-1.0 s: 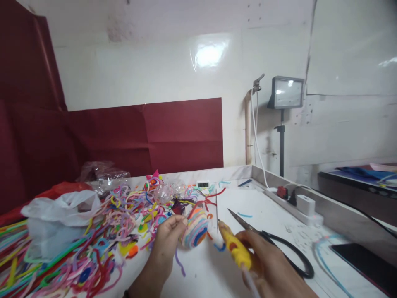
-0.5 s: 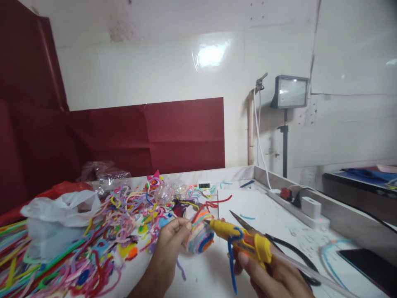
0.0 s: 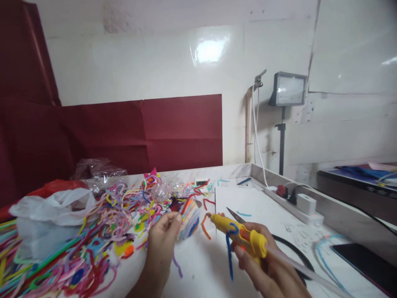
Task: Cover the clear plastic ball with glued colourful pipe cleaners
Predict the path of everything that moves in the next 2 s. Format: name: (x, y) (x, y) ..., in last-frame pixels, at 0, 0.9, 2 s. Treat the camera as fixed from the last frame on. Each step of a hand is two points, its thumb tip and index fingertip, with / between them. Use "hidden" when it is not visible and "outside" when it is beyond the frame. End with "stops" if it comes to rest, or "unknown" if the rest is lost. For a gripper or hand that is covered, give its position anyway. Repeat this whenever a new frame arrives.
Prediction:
clear plastic ball wrapped in colourful pipe cleaners: (189, 220) (180, 211) (181, 211)
yellow hot glue gun: (242, 236) (232, 275) (231, 291)
dark blue pipe cleaner: (229, 247) (224, 280) (228, 282)
left hand: (182, 216)/(182, 220) (173, 211)/(175, 212) (173, 212)/(174, 213)
right hand: (236, 248)/(233, 238) (227, 269)/(227, 278) (226, 243)/(231, 255)

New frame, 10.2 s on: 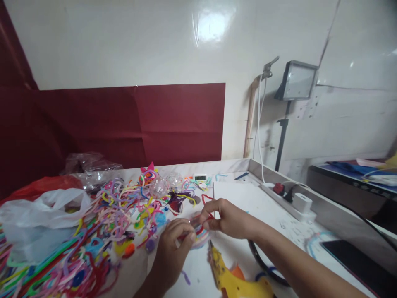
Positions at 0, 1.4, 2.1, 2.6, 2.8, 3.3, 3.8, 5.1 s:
clear plastic ball wrapped in colourful pipe cleaners: (198, 233) (198, 237) (199, 240) (193, 240) (194, 242) (196, 243) (196, 245) (198, 243)
right hand: (206, 225)/(198, 226) (203, 224)/(199, 225) (210, 230)/(196, 233) (199, 232)/(194, 225) (201, 230)/(197, 229) (204, 229)/(202, 233) (208, 227)/(200, 236) (213, 228)/(211, 226)

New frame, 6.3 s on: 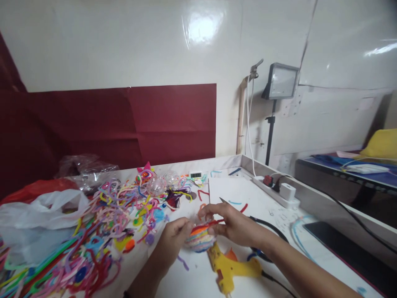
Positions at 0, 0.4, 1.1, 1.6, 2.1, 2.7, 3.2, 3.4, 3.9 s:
clear plastic ball wrapped in colourful pipe cleaners: (200, 236) (200, 236) (197, 229) (194, 218) (186, 213) (189, 216) stops
yellow hot glue gun: (229, 267) (229, 267) (229, 267) (220, 264) (222, 249) (217, 229) (216, 231) (215, 232) (218, 228)
left hand: (193, 220)/(192, 236) (191, 219)/(195, 234) (192, 225)/(196, 221) (186, 217)/(188, 210) (178, 213)/(180, 207) (183, 216)/(186, 209) (184, 218)/(188, 212) stops
right hand: (207, 229)/(200, 220) (208, 229)/(200, 220) (217, 225)/(209, 215) (239, 275)/(223, 251) (239, 254)/(224, 241) (214, 236)/(217, 239) (213, 236)/(216, 239) (213, 238)/(217, 243) (215, 235)/(220, 241)

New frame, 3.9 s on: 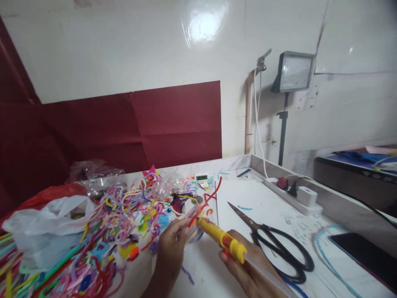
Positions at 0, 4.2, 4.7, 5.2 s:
yellow hot glue gun: (225, 240) hidden (231, 258) (237, 274)
left hand: (187, 227)/(192, 221) (188, 227)/(193, 226) (182, 221)/(184, 217) (186, 227)/(191, 223)

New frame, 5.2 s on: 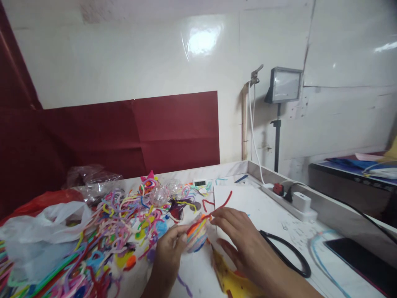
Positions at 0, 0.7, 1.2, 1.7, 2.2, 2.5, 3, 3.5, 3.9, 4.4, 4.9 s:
clear plastic ball wrapped in colourful pipe cleaners: (196, 234) (199, 239) (200, 239) (201, 238) (204, 244) (205, 245) (206, 244) (200, 243) (201, 245) (196, 252) (199, 245)
left hand: (185, 233)/(190, 229) (188, 235)/(187, 224) (190, 233)/(182, 223) (189, 234)/(179, 224) (187, 236)/(178, 225) (189, 237)/(183, 227) (189, 234)/(195, 231) (196, 244)/(200, 250) (196, 246)/(200, 248) (193, 240)/(196, 249) (191, 239)/(192, 248)
right hand: (222, 237)/(210, 227) (219, 220)/(215, 229) (217, 221)/(214, 222) (211, 222)/(211, 219) (215, 230)/(211, 227) (216, 234)/(219, 235) (216, 238)/(219, 244) (209, 242)/(203, 251) (212, 241)/(199, 232) (214, 233)/(205, 236) (212, 229)/(209, 236)

